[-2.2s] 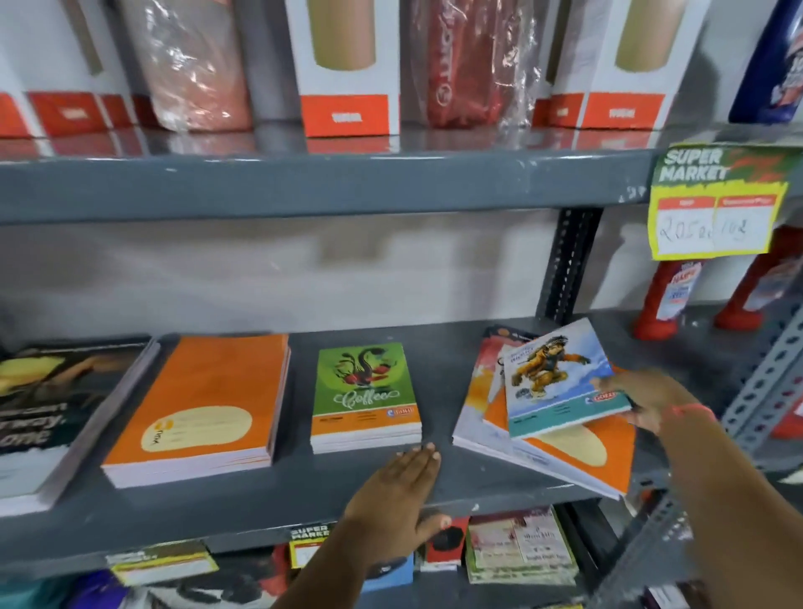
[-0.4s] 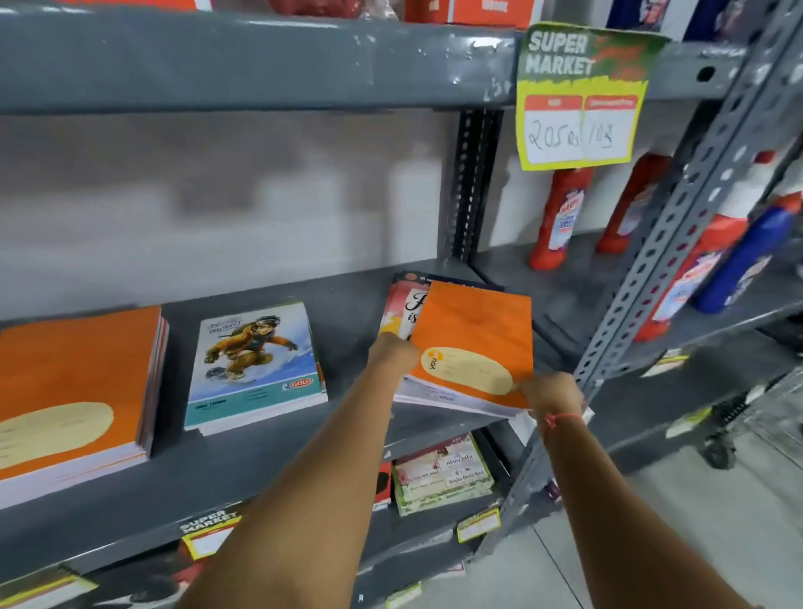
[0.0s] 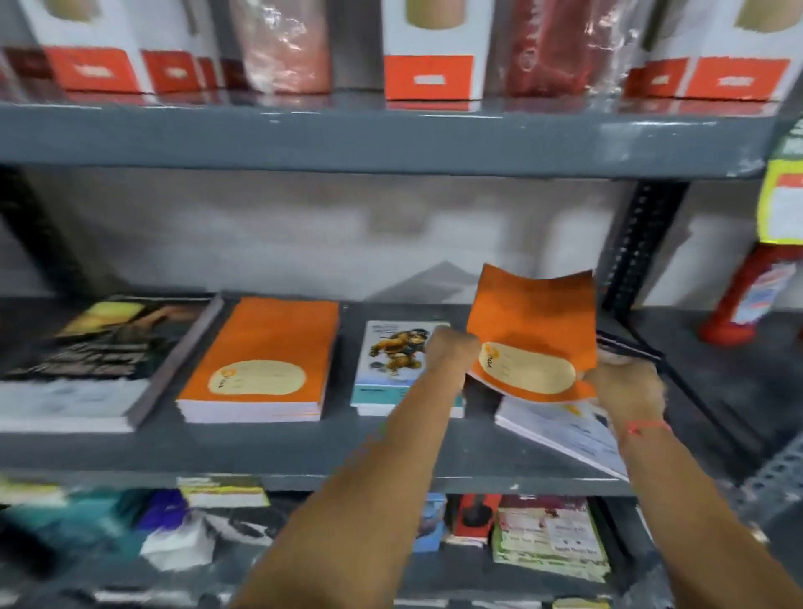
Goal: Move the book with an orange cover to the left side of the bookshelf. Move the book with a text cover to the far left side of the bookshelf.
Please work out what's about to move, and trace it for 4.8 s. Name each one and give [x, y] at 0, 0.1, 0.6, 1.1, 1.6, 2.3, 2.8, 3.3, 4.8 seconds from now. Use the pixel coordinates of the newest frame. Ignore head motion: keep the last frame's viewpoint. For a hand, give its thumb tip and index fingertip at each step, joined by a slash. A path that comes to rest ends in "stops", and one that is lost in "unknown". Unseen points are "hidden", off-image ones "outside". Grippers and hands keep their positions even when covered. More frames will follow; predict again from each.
orange-cover notebook: [532, 334] [467, 317] [260, 345] [263, 351] stops
"Present is a gift" notebook: [571, 421] [571, 421] [571, 421] [571, 421] [571, 421] [597, 397] [483, 338] [131, 318] [95, 356]
left hand: [464, 348]/[466, 351] [405, 330]/[408, 333] [185, 374]/[187, 368] [193, 364]/[196, 358] [485, 384]/[489, 389] [516, 403]/[520, 403] [401, 344]/[397, 343] [20, 359]/[8, 347] [428, 382]/[445, 398]
right hand: [578, 373]/[577, 384] [509, 351]/[507, 359] [304, 373]/[300, 378] [318, 365]/[324, 368] [572, 395]/[580, 393] [662, 464]/[677, 470] [537, 371]/[545, 370] [168, 348]/[188, 336] [517, 391]/[514, 389]

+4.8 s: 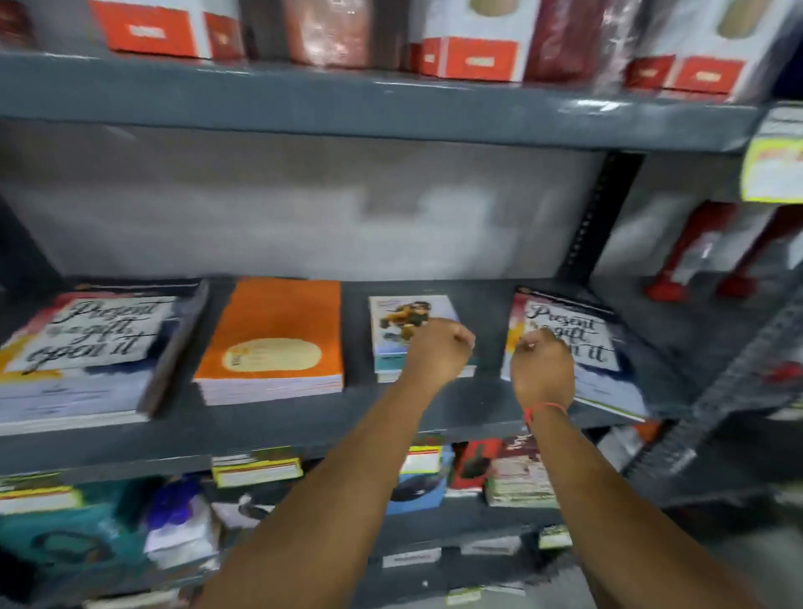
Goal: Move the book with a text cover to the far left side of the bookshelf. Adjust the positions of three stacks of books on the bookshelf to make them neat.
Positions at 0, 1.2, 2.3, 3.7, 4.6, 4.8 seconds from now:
"Present is a gift" notebook: [580, 349] [595, 330] outside [41, 349] [62, 343] [67, 342]
left hand: [460, 340]/[472, 354] [507, 346]/[515, 342] outside outside outside outside
right hand: [534, 343]/[527, 342] [629, 383]/[625, 384] [137, 393]/[151, 390] [120, 413]/[157, 370] [116, 404]/[151, 370] [116, 404]/[152, 372]

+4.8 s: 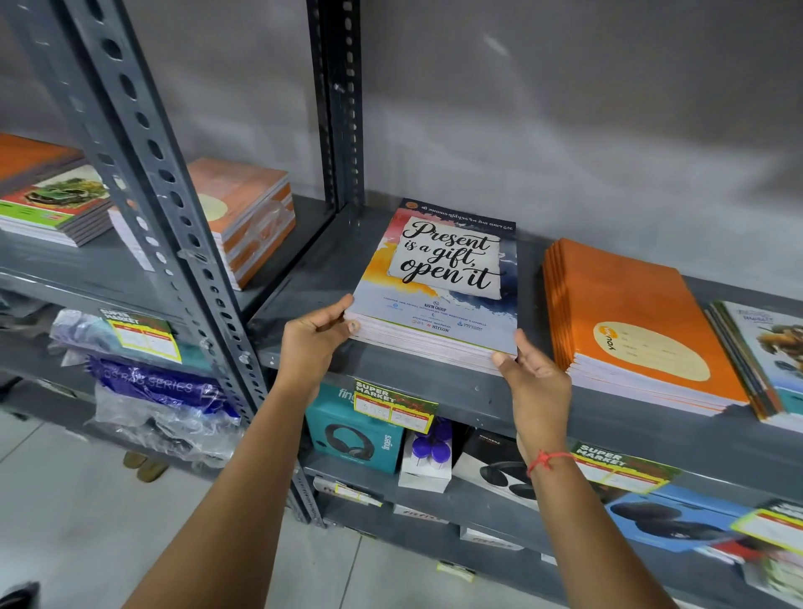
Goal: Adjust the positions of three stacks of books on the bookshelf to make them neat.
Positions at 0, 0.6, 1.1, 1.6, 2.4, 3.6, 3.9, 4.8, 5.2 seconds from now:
small cartoon monkey notebook: [774, 355] [774, 355] [774, 355] [774, 355] [774, 355] [774, 355] [774, 355] outside outside
left hand: [354, 328]/[348, 301] [351, 323]/[346, 298] [349, 319]/[345, 298] [553, 328]/[531, 296] [596, 363]/[575, 340] [774, 390]/[753, 341] outside/[796, 346] outside/[783, 381] outside/[776, 390]
right hand: [493, 354]/[515, 328] [494, 358]/[514, 329] [497, 357]/[514, 332] [774, 387]/[770, 369] [731, 398]/[727, 365] outside outside outside outside

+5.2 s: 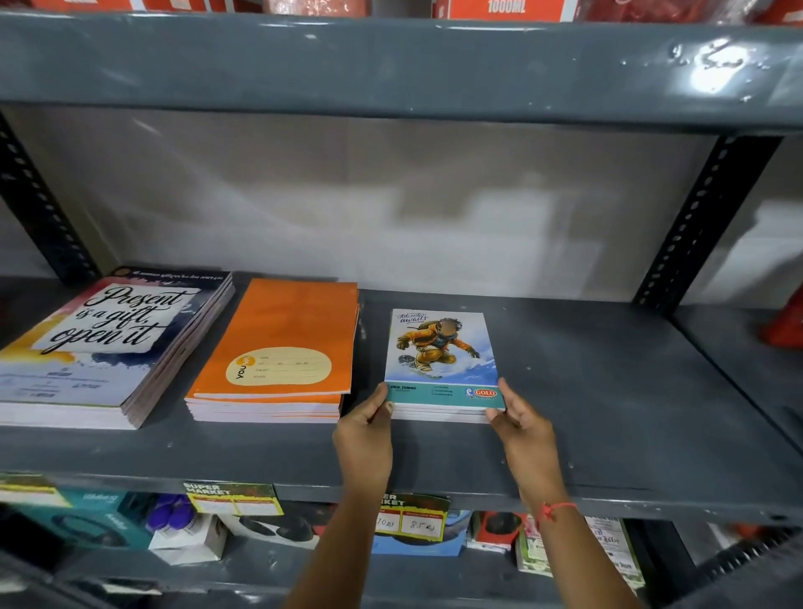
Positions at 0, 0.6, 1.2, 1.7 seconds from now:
left hand: [391, 407]/[383, 387] [321, 409]/[314, 382] [192, 403]/[189, 380] [193, 402]/[192, 378]
right hand: [485, 411]/[497, 378] [457, 415]/[492, 377] [305, 410]/[341, 374] [317, 405]/[341, 377]

